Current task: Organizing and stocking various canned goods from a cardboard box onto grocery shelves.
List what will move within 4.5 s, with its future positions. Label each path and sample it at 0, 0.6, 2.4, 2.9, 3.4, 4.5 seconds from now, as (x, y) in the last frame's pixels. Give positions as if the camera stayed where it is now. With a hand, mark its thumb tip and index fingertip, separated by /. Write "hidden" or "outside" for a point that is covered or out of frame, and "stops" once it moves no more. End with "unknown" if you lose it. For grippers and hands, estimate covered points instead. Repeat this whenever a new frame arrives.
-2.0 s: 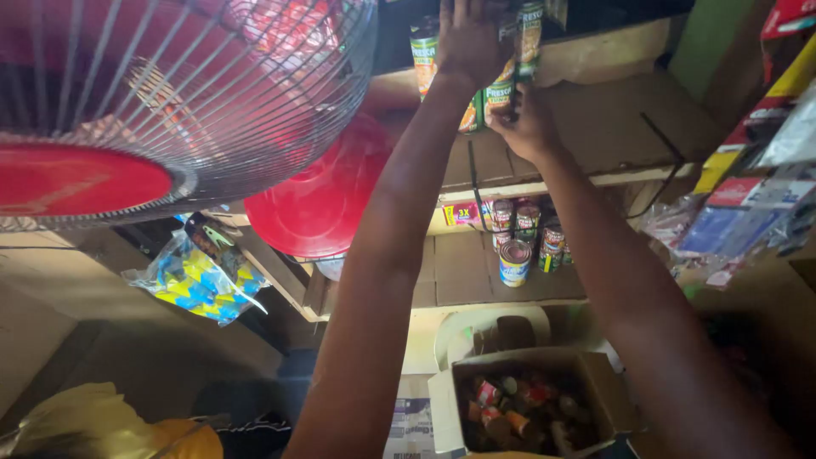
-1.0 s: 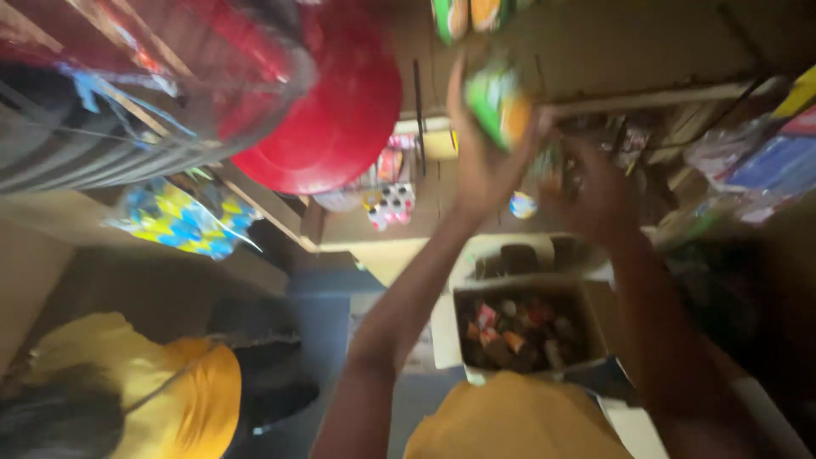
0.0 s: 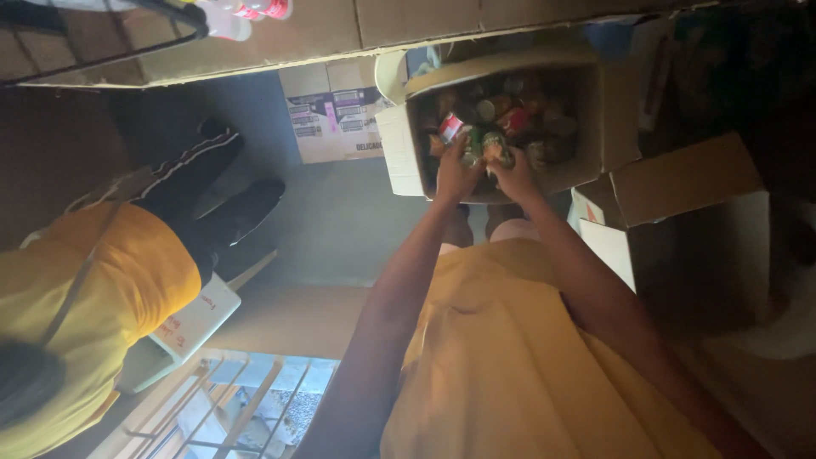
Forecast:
green Fresca tuna can: (471, 147) (463, 127) (438, 135) stops
green Fresca tuna can: (497, 152) (486, 133) (465, 125) stops
right hand: (487, 161)/(501, 148) (487, 149)/(494, 133) unknown

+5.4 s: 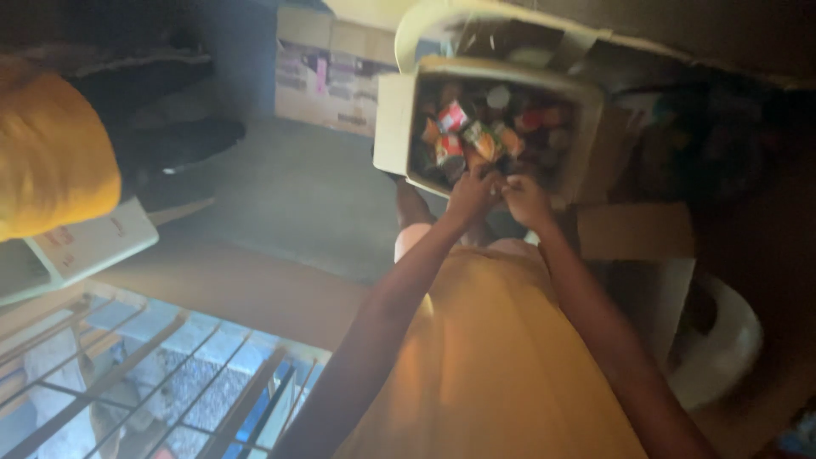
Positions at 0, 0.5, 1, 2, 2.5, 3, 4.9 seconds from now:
green Fresca tuna can: hidden hidden hidden hidden outside (457, 122) (493, 94)
green Fresca tuna can: hidden hidden hidden hidden (600, 30) (492, 152) hidden

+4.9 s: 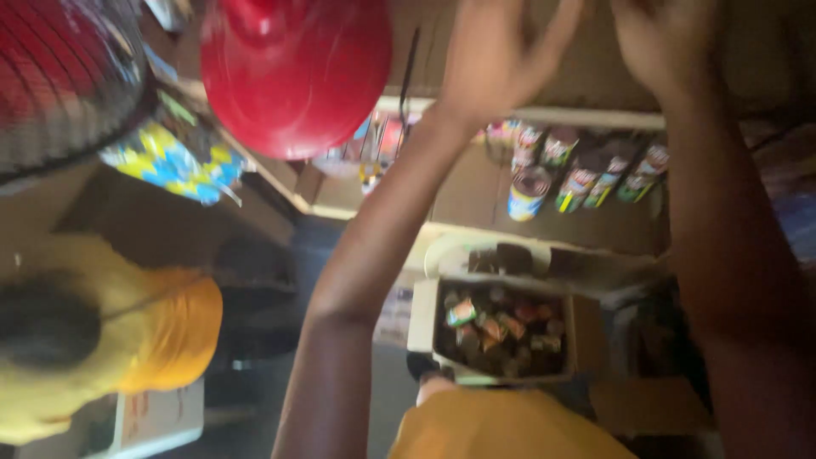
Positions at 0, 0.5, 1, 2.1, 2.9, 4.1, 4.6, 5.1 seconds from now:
green Fresca tuna can: hidden hidden outside (445, 282) (478, 357) hidden hidden hidden
green Fresca tuna can: hidden outside outside (483, 320) (515, 378) hidden hidden hidden
right hand: (602, 21)/(608, 8) outside outside (478, 326)/(479, 303) (507, 384)/(513, 381) (547, 102)/(545, 82) outside outside

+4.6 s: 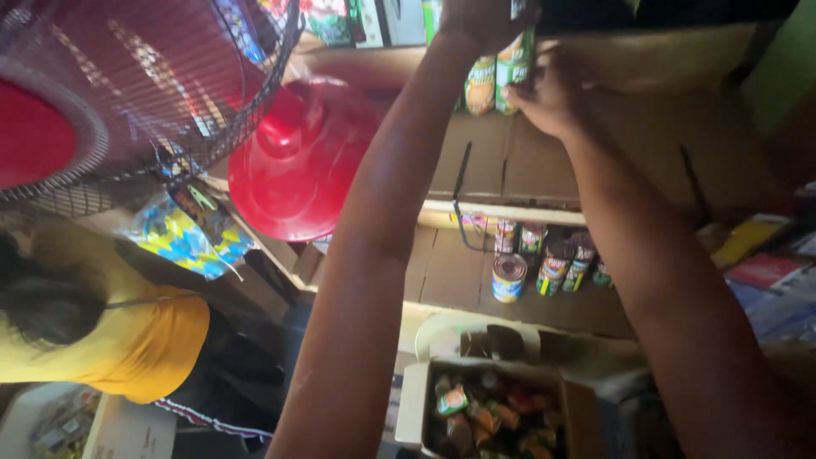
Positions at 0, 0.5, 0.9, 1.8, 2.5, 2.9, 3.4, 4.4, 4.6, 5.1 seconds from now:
green Fresca tuna can: (516, 15) hidden hidden (446, 417) (468, 417) (463, 412) (463, 412) hidden hidden hidden
green Fresca tuna can: (513, 82) (506, 81) (508, 67) outside (514, 456) (511, 446) hidden hidden hidden hidden
right hand: (505, 91)/(527, 56) (493, 93)/(517, 61) (495, 80)/(522, 33) outside outside/(513, 446) (507, 448)/(504, 447) (507, 425)/(510, 421) (466, 87)/(480, 71) (468, 92)/(485, 63) (463, 95)/(490, 60)

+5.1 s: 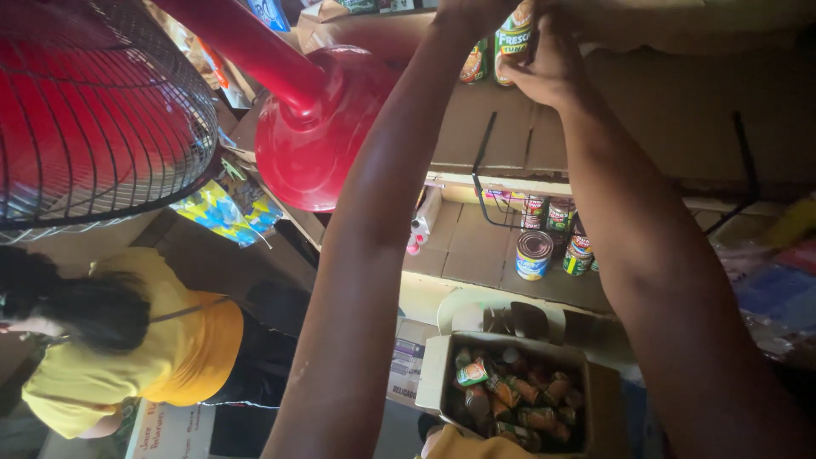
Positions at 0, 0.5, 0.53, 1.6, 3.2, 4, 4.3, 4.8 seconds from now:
green Fresca tuna can: hidden (434, 142) (434, 142) (513, 394) hidden hidden hidden hidden
green Fresca tuna can: (513, 54) (504, 164) (503, 175) (535, 421) hidden hidden hidden hidden
green Fresca tuna can: hidden hidden hidden hidden hidden outside (465, 125) (473, 324)
green Fresca tuna can: hidden hidden hidden hidden (486, 44) (478, 40) (491, 65) (497, 359)

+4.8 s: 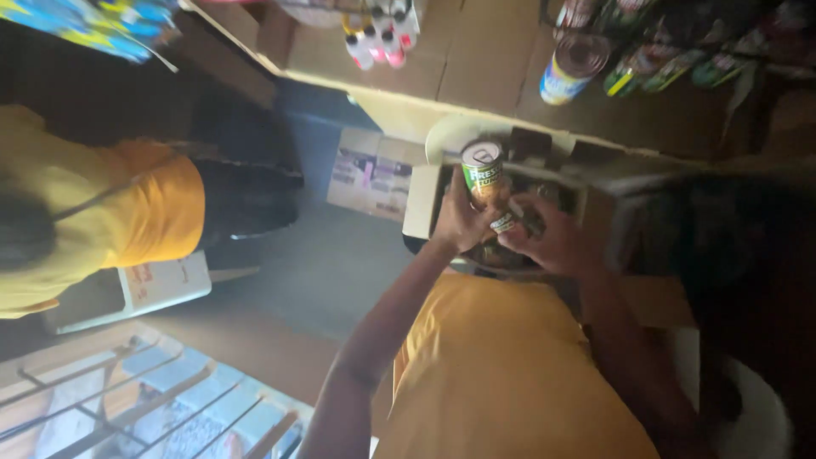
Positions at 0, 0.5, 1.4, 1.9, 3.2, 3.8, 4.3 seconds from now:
green Fresca tuna can: (485, 176) (476, 240) (489, 237) (489, 237) hidden hidden hidden
green Fresca tuna can: (513, 219) (519, 255) (510, 252) (529, 252) hidden hidden hidden
red and blue pull-tab can: (463, 238) (463, 238) (463, 238) (463, 238) (475, 252) (448, 183) hidden
left hand: (503, 205)/(476, 166) (486, 253)/(468, 244) (494, 278)/(487, 258) (486, 278)/(485, 256) (471, 263)/(465, 257) (471, 212)/(441, 139) unknown
right hand: (506, 237)/(517, 197) (510, 263)/(517, 264) (494, 269)/(521, 244) (540, 260)/(546, 253) (498, 262)/(499, 255) (470, 181)/(482, 114) unknown

